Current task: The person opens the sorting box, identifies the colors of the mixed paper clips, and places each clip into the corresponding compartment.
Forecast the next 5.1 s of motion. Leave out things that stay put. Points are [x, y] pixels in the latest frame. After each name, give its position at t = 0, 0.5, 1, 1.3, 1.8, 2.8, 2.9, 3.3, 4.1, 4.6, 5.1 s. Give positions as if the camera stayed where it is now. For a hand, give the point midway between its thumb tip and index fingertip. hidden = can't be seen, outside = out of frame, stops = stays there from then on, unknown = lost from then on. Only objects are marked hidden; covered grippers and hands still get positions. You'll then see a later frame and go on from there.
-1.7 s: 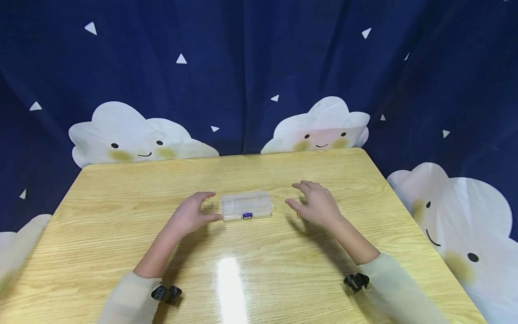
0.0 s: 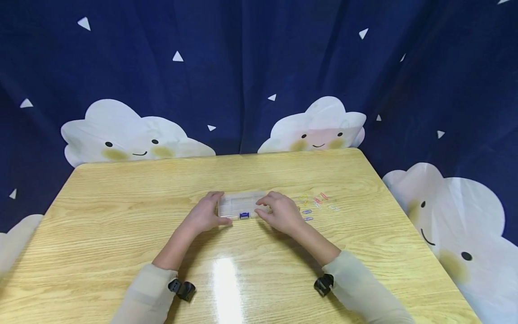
right hand: [258, 208] [252, 214] [250, 214] [252, 215] [251, 215] [252, 215] [252, 218] [253, 221] [273, 208] [270, 200] [268, 195]

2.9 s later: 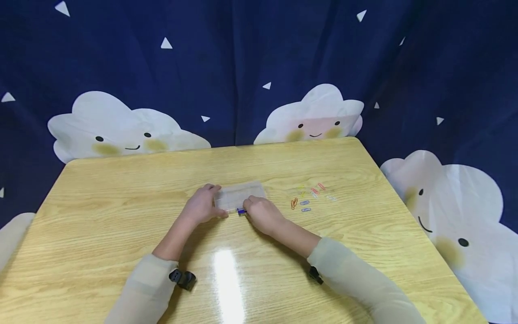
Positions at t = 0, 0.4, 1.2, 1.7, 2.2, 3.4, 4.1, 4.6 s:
right hand: [249, 211] [250, 214] [271, 201] [267, 193] [264, 188] [264, 174] stops

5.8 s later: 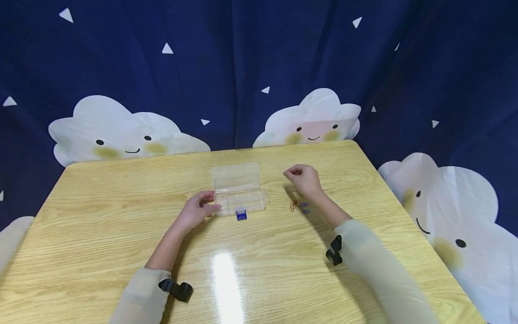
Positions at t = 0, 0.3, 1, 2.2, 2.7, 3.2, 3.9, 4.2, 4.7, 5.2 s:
pink paper clip: [320, 188] [320, 188] [320, 188] [321, 189] [319, 188] [313, 187] [303, 185] [296, 185] [287, 185] [277, 186]
right hand: [287, 173] [300, 176] [324, 182] [324, 190] [322, 188] [318, 186] [308, 185] [299, 185] [291, 185] [281, 186]

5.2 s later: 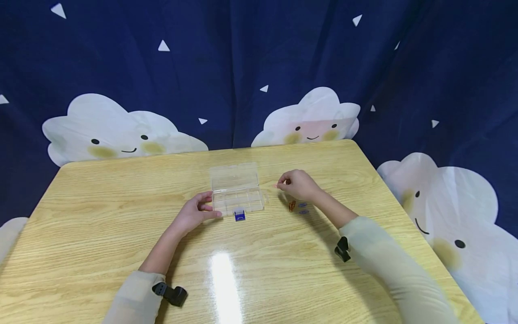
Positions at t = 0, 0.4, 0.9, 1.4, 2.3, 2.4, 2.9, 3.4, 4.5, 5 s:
pink paper clip: [276, 186] [265, 188] [250, 190] [233, 196] [219, 206] stops
right hand: [279, 186] [269, 188] [255, 191] [238, 198] [222, 205] [221, 205] [222, 205] [229, 198] [256, 189] [268, 187]

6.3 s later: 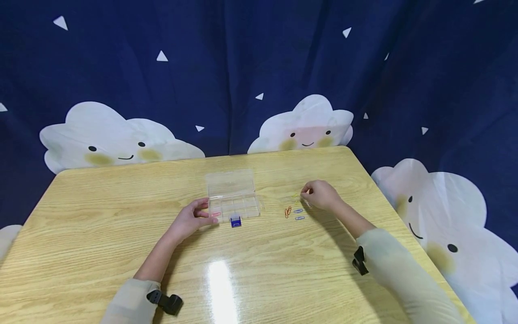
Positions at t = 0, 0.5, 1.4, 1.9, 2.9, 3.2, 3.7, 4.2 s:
pink paper clip: hidden [308, 199] [308, 199] [307, 198] [303, 194] [301, 194] [295, 194] [290, 193]
right hand: [303, 195] [310, 199] [313, 202] [313, 200] [309, 196] [306, 196] [300, 196] [294, 194]

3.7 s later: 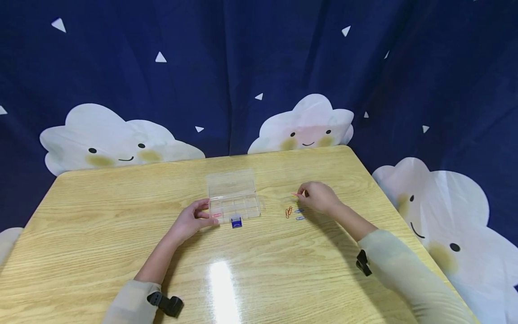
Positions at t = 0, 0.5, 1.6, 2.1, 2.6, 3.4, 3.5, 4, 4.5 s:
pink paper clip: [295, 194] [290, 193] [267, 193] [257, 195] [248, 198] [237, 202] [235, 202] [227, 206] [220, 208]
right hand: [300, 196] [295, 195] [272, 195] [263, 197] [255, 199] [244, 201] [243, 202] [234, 206] [227, 209]

